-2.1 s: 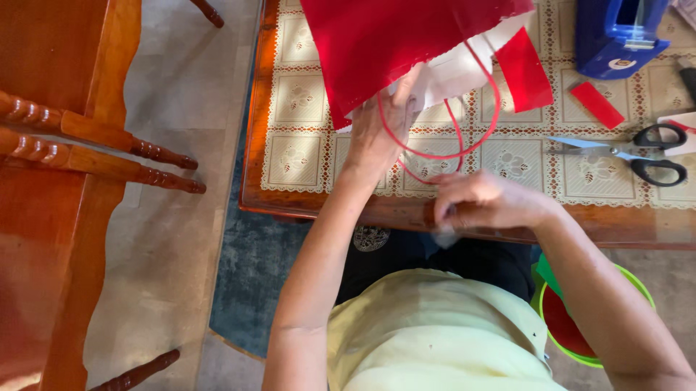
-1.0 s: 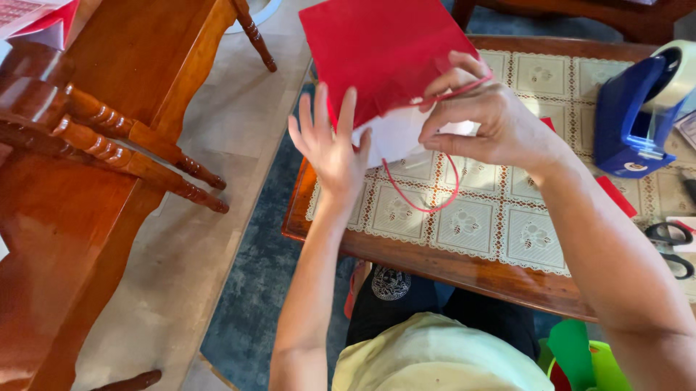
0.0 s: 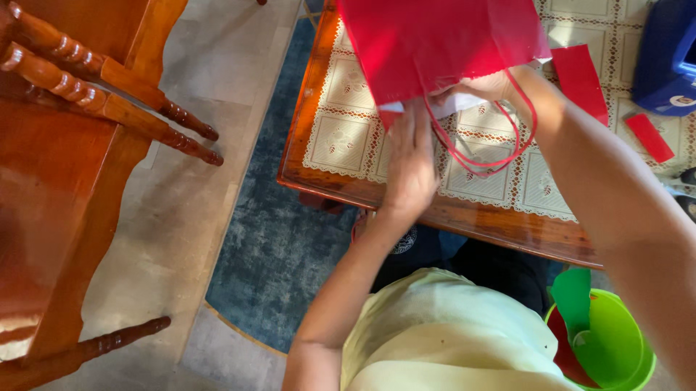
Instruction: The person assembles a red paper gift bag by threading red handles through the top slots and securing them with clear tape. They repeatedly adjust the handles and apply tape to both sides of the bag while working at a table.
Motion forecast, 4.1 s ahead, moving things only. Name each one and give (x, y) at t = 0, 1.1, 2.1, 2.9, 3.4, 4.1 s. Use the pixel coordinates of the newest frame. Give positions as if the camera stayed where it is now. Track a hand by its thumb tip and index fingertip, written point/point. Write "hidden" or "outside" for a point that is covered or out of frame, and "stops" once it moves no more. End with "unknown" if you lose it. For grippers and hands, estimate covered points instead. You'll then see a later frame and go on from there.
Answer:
red paper gift bag: (440, 46) (469, 53) (473, 60) (468, 62) (469, 63) (485, 45)
left hand: (435, 156)/(420, 112) (424, 78)/(419, 74) (428, 87)/(423, 81) (414, 93)/(411, 87) (411, 88)/(404, 90) (451, 135)/(415, 94)
right hand: (435, 71)/(420, 56) (453, 81)/(458, 87) (455, 94)/(456, 86) (453, 100)/(458, 68) (458, 105)/(464, 84) (479, 101)/(476, 86)

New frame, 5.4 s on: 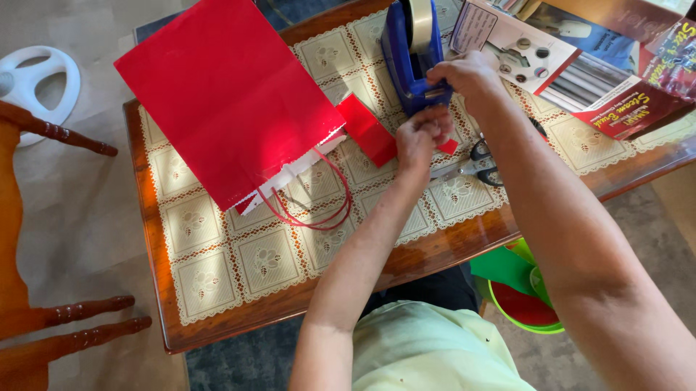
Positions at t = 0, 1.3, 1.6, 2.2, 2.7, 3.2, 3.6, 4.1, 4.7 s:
red paper gift bag: (231, 100) (231, 100) (231, 100) (231, 100) (231, 100) (257, 131) (248, 126) (269, 101) (262, 101)
left hand: (434, 126)/(445, 112) (449, 93)/(449, 102) (446, 96)/(447, 102) (458, 101)/(454, 102) (240, 236)/(245, 222) (288, 195)/(285, 180) (288, 175)/(288, 158) (309, 132)/(315, 121) (277, 135)/(278, 113)
right hand: (434, 77)/(440, 78) (448, 117)/(449, 120) (446, 120)/(448, 121) (464, 125)/(462, 125) (425, 196)/(418, 197) (375, 270)/(369, 266) (368, 202)/(364, 194) (326, 224)/(319, 221) (289, 154)/(288, 152)

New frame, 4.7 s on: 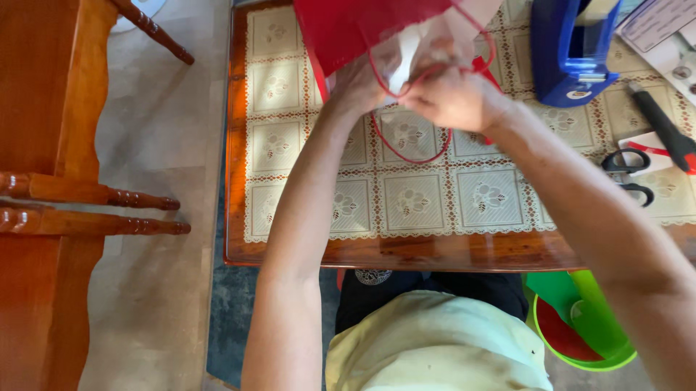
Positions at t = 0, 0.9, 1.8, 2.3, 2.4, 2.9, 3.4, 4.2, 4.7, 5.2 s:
red paper gift bag: (386, 33) (345, 58) (345, 70) (338, 75) (339, 75) (343, 78) (335, 78) (340, 59) (327, 45) outside
left hand: (389, 78)/(395, 52) (348, 94)/(359, 68) (373, 85)/(376, 68) (379, 83)/(375, 70) (379, 85)/(375, 72) (385, 92)/(379, 84) (371, 91)/(363, 76) (392, 139)/(366, 91) (347, 88)/(354, 60) outside
right hand: (409, 102)/(407, 99) (391, 77)/(394, 64) (395, 89)/(383, 74) (384, 94)/(381, 74) (383, 94)/(381, 71) (385, 95)/(384, 78) (394, 91)/(386, 78) (405, 118)/(393, 87) (433, 91)/(407, 66) (406, 20)/(395, 11)

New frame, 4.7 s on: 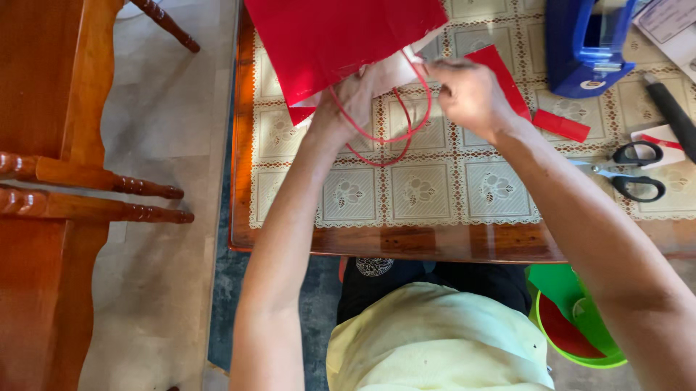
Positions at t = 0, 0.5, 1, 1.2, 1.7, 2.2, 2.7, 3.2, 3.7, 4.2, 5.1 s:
red paper gift bag: (346, 43) outside (404, 106) (398, 107) (397, 99) (415, 120) (425, 148) (424, 149) (427, 147) (430, 142) (432, 143)
left hand: (362, 87)/(369, 60) outside (307, 33)/outside (319, 33)/(311, 5) (324, 8)/outside (354, 40)/(344, 15) (374, 74)/(374, 51) (379, 71)/(378, 52) (379, 65)/(379, 48) (380, 48)/(379, 29) (322, 27)/outside
right hand: (445, 92)/(421, 67) (427, 19)/(415, 11) outside outside outside (498, 14)/outside (422, 62)/(421, 11) (408, 69)/(411, 39) (416, 64)/(414, 12) (414, 49)/(417, 9) (428, 40)/(419, 8)

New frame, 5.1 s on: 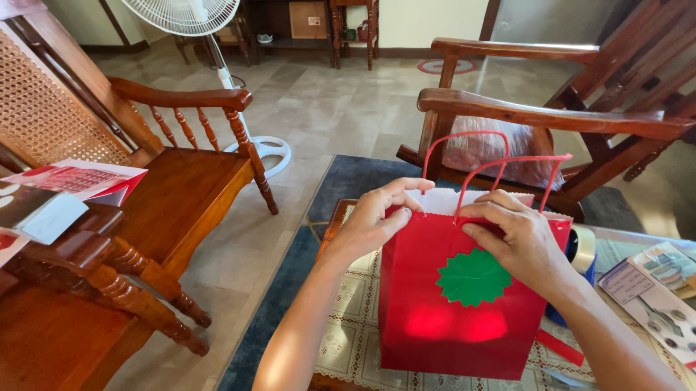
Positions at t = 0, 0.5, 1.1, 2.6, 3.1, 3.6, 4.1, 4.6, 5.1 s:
red paper gift bag: (468, 291) (462, 289) (457, 282) (441, 295) (440, 298) (441, 298) (437, 281) (434, 279) (423, 259)
left hand: (410, 213)/(430, 193) (420, 222)/(420, 211) (418, 211)/(416, 205) (486, 239)/(488, 238) (499, 268)/(493, 256) (503, 261)/(498, 255) (493, 236)/(488, 226) (484, 238)/(484, 231) (463, 226)/(463, 219)
right hand: (466, 232)/(462, 216) (475, 226)/(474, 192) (511, 227)/(528, 192) (524, 264)/(506, 252) (524, 269)/(512, 258) (510, 260)/(504, 257) (511, 249)/(508, 227) (526, 241)/(512, 239) (514, 253)/(504, 235)

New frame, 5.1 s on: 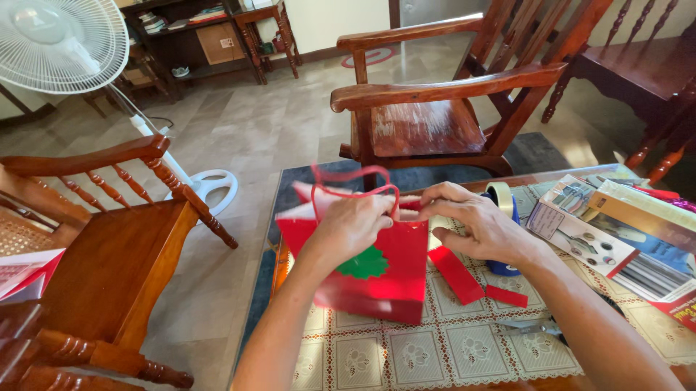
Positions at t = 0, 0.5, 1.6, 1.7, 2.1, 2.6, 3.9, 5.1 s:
red paper gift bag: (364, 261) (320, 223) (348, 240) (347, 238) (347, 227) stops
left hand: (390, 220)/(389, 214) (422, 215)/(419, 216) (352, 310)/(325, 278) (352, 311)/(322, 278) (429, 329)/(430, 314) (517, 266)/(523, 264) (523, 284)/(536, 286) (535, 302)/(543, 298)
right hand: (435, 235)/(423, 220) (398, 265)/(396, 262) (381, 341)/(380, 303) (386, 349)/(377, 324) (479, 321)/(472, 328) (551, 238)/(543, 236) (562, 287)/(552, 279) (603, 301)/(602, 297)

